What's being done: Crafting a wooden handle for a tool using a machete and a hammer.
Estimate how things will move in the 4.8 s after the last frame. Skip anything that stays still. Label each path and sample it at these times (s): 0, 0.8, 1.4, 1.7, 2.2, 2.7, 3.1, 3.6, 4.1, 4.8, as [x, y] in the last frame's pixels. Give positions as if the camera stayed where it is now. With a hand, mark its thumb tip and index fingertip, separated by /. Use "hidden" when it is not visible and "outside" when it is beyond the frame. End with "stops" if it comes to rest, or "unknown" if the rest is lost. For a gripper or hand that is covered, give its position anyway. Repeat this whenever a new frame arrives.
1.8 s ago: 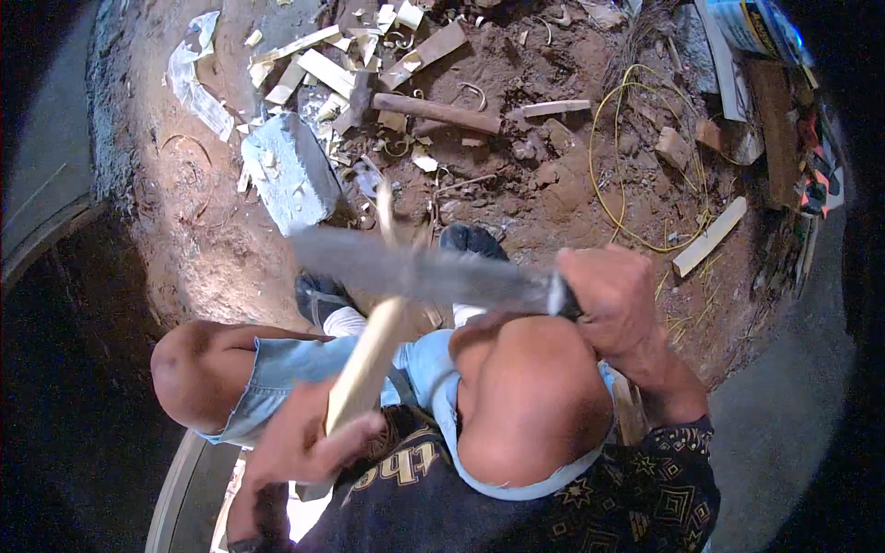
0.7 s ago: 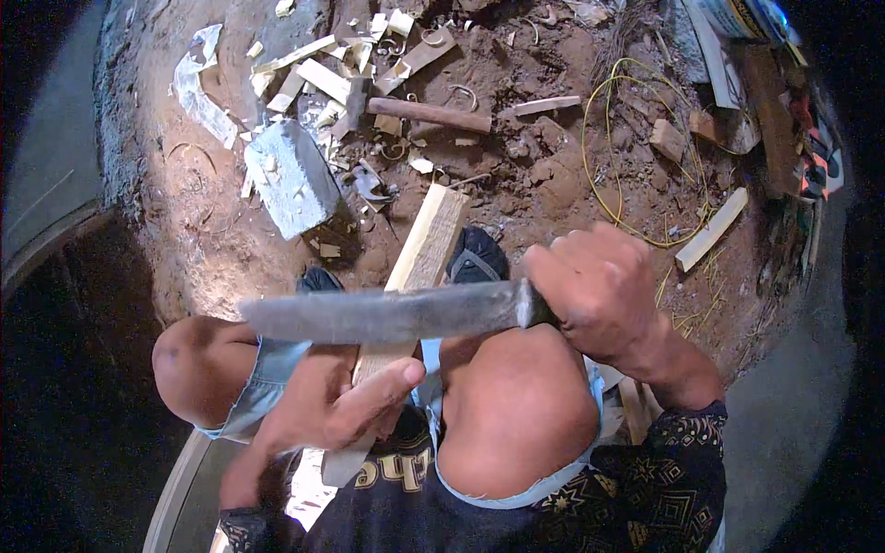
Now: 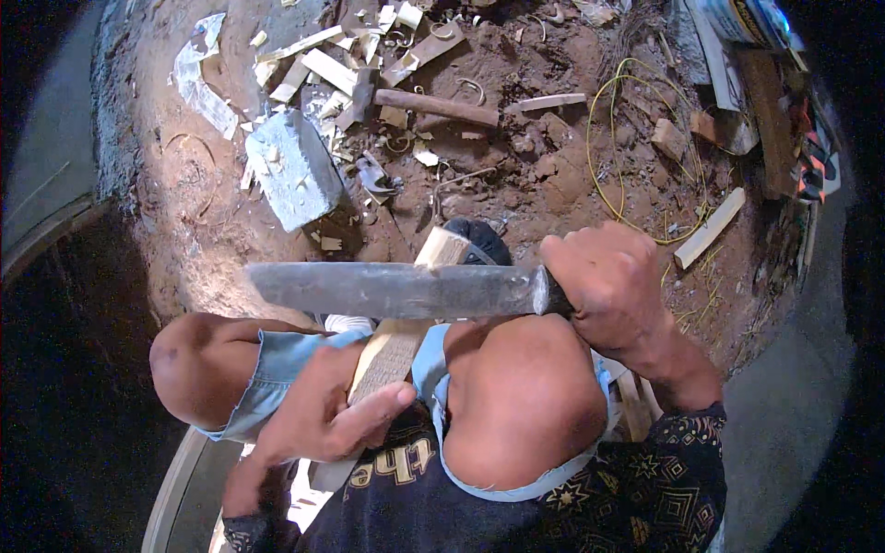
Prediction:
machete: [426, 290] [409, 288] [417, 281] [421, 289] [447, 232] [412, 296] [437, 270] [412, 294] [402, 268] [420, 300]
pale wooden tool handle: [389, 357] [385, 321] [388, 322] [378, 350] [352, 365] [389, 324] [367, 362] [377, 348] [354, 331] [378, 345]
left hand: [410, 393]/[400, 387] [422, 336]/[415, 303] [417, 355]/[416, 338] [403, 399]/[392, 372] [375, 399]/[358, 377] [420, 352]/[412, 315] [395, 404]/[392, 368] [396, 395]/[399, 349] [394, 365]/[379, 323] [408, 384]/[398, 321]
right hand: [543, 281]/[563, 268] [516, 291]/[543, 250] [535, 269]/[554, 252] [537, 273]/[556, 255] [532, 281]/[563, 242] [532, 268]/[548, 259] [540, 276]/[555, 250] [530, 273]/[550, 261] [520, 274]/[537, 243] [542, 271]/[558, 259]

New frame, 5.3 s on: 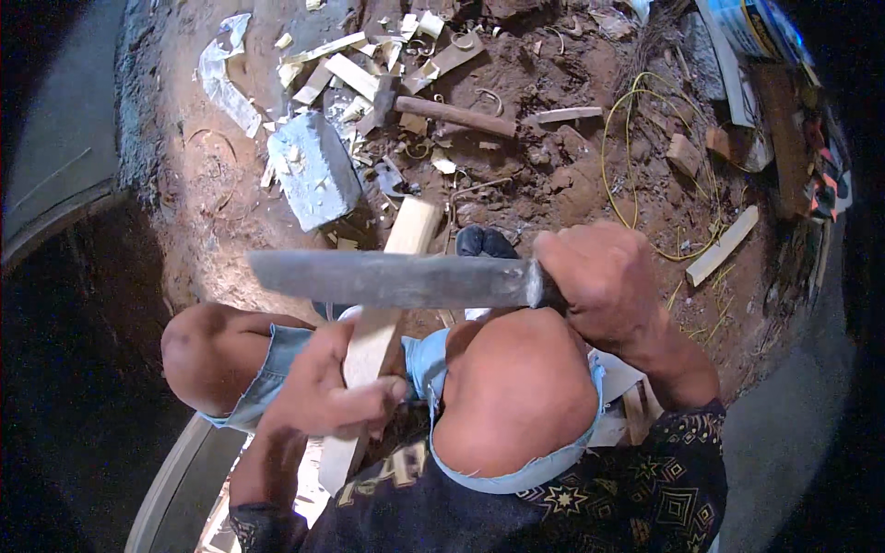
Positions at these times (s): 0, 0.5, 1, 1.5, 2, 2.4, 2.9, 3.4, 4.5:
machete: [422, 281] [440, 242] [407, 294] [420, 285] [413, 300] [426, 294] [421, 293] [518, 153] [493, 125]
pale wooden tool handle: [372, 346] [342, 379] [386, 325] [383, 342] [394, 341] [371, 367] [376, 361] [297, 390] [181, 214]
left hand: [403, 393]/[398, 362] [369, 424]/[369, 373] [422, 342]/[413, 295] [404, 370]/[406, 325] [421, 361]/[418, 318] [399, 396]/[399, 349] [401, 392]/[400, 359] [333, 428]/[327, 397] [173, 210]/[168, 181]
right hand: [530, 293]/[558, 263] [542, 295]/[560, 254] [529, 273]/[546, 266] [543, 275]/[561, 263] [538, 285]/[554, 265] [548, 279]/[564, 272] [545, 280]/[561, 268] [567, 258]/[587, 243] [429, 170]/[425, 143]

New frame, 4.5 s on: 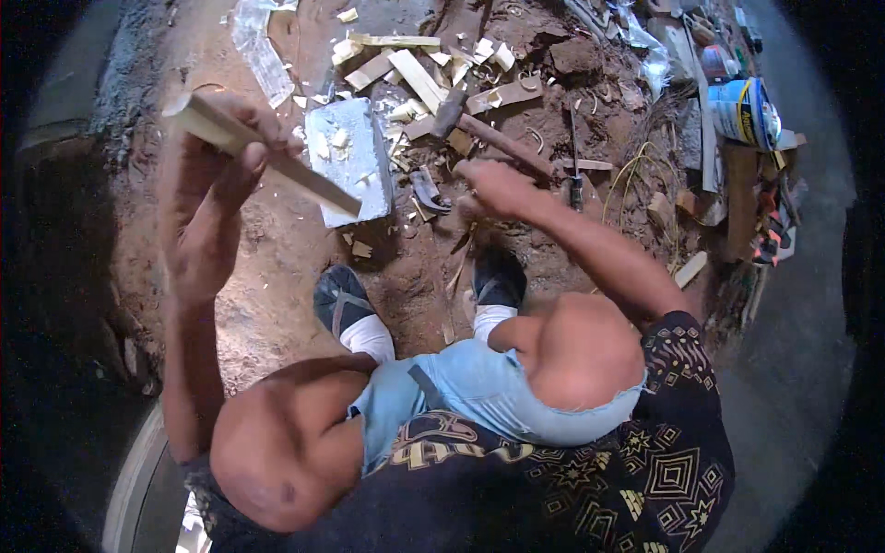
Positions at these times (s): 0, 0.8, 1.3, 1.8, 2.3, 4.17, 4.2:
pale wooden tool handle: [270, 159] [308, 96] [327, 86] [329, 77] [224, 104] hidden hidden
metal claw hammer head: [427, 192] [293, 3] [243, 30] [273, 18] [213, 44] [256, 85] [263, 80]
left hand: [261, 147]/[262, 104] [329, 106]/[325, 55] [348, 93]/[331, 46] [356, 64]/[353, 23] [261, 70]/[281, 56] [308, 106]/[344, 90] [315, 106]/[347, 92]
right hand: [464, 190]/[464, 164] [371, 28]/outside [331, 44]/outside [378, 33]/outside [461, 54]/[459, 31] unknown

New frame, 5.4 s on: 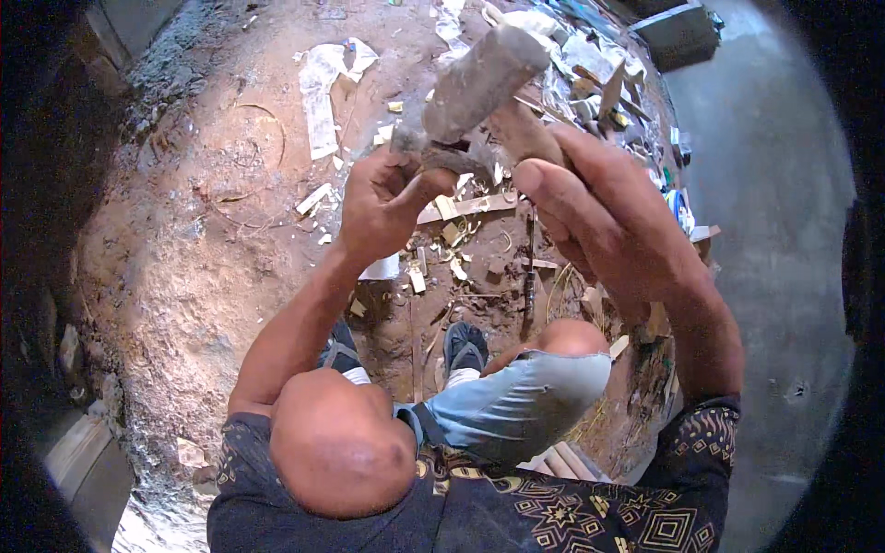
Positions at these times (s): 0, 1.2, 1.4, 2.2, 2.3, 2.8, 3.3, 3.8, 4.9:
small sledgehammer with brown handle: [523, 135] [545, 122] [528, 120] [538, 150] [550, 132] [566, 85] [633, 84] [659, 68] [529, 137]
left hand: [450, 174]/[451, 174] [442, 170]/[439, 169] [443, 168]/[446, 166] [437, 165]/[432, 167] [440, 168]/[434, 168] [442, 174]/[439, 175] [443, 164]/[438, 164] [442, 168]/[439, 168] [450, 170]/[448, 172]
right hand: [538, 170]/[530, 164] [595, 120]/[569, 112] [535, 144]/[524, 142] [535, 175]/[529, 175] [557, 157]/[542, 159] [556, 127]/[544, 128] [590, 145]/[573, 105] [603, 107]/[571, 113] [541, 153]/[531, 151]

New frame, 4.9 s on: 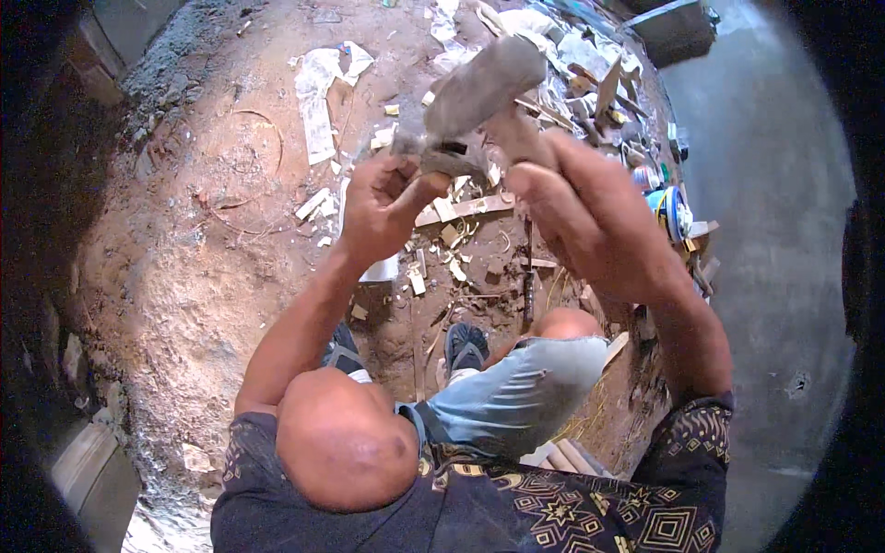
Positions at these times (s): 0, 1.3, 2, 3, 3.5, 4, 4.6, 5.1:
metal claw hammer head: [442, 156] [435, 164] [434, 151] [428, 165] [397, 161] [440, 186] [438, 184] [440, 177]
small sledgehammer with brown handle: [520, 140] [516, 156] [639, 89] [499, 145] [482, 154] [555, 191] [673, 190] [722, 188]
left hand: [442, 175]/[441, 177] [437, 178]/[436, 178] [434, 177]/[431, 173] [427, 188]/[429, 174] [421, 199]/[414, 155] [464, 227]/[459, 177] [465, 214]/[460, 176] [470, 209]/[465, 174]
right hand: [531, 159]/[522, 156] [521, 181]/[515, 189] [591, 143]/[567, 147] [493, 174]/[502, 167] [478, 201]/[476, 162] [555, 251]/[551, 190] [619, 253]/[619, 203] [623, 235]/[632, 198]

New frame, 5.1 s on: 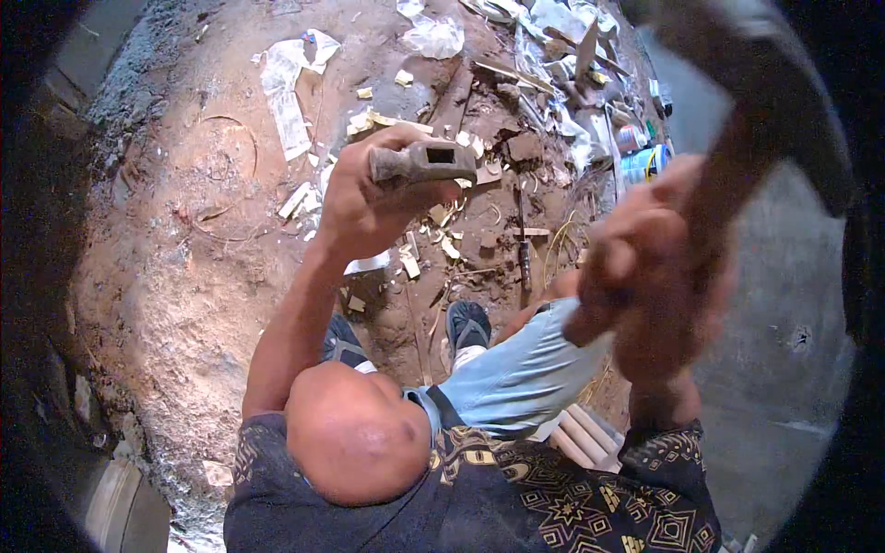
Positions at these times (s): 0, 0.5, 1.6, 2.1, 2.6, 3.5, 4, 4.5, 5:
metal claw hammer head: [426, 162] [437, 158] [405, 158] [422, 151] [423, 153] [409, 162] [406, 160] stops
small sledgehammer with brown handle: [730, 166] [549, 162] [716, 95] [789, 110] [522, 142] [494, 165] [497, 143] [586, 98] [715, 49]
left hand: [461, 192]/[453, 156] [464, 187]/[458, 156] [434, 181]/[422, 152] [443, 179]/[437, 147] [441, 174]/[434, 146] [431, 178]/[427, 156] [428, 191]/[420, 164] [422, 181]/[414, 151] [421, 178]/[418, 153]
right hand: [627, 216]/[634, 175] [577, 215]/[592, 170] [576, 194]/[568, 172] [633, 176]/[619, 129] [554, 212]/[539, 172] [525, 200]/[525, 165] [521, 212]/[516, 169] [574, 189]/[572, 155] [693, 166]/[644, 125]

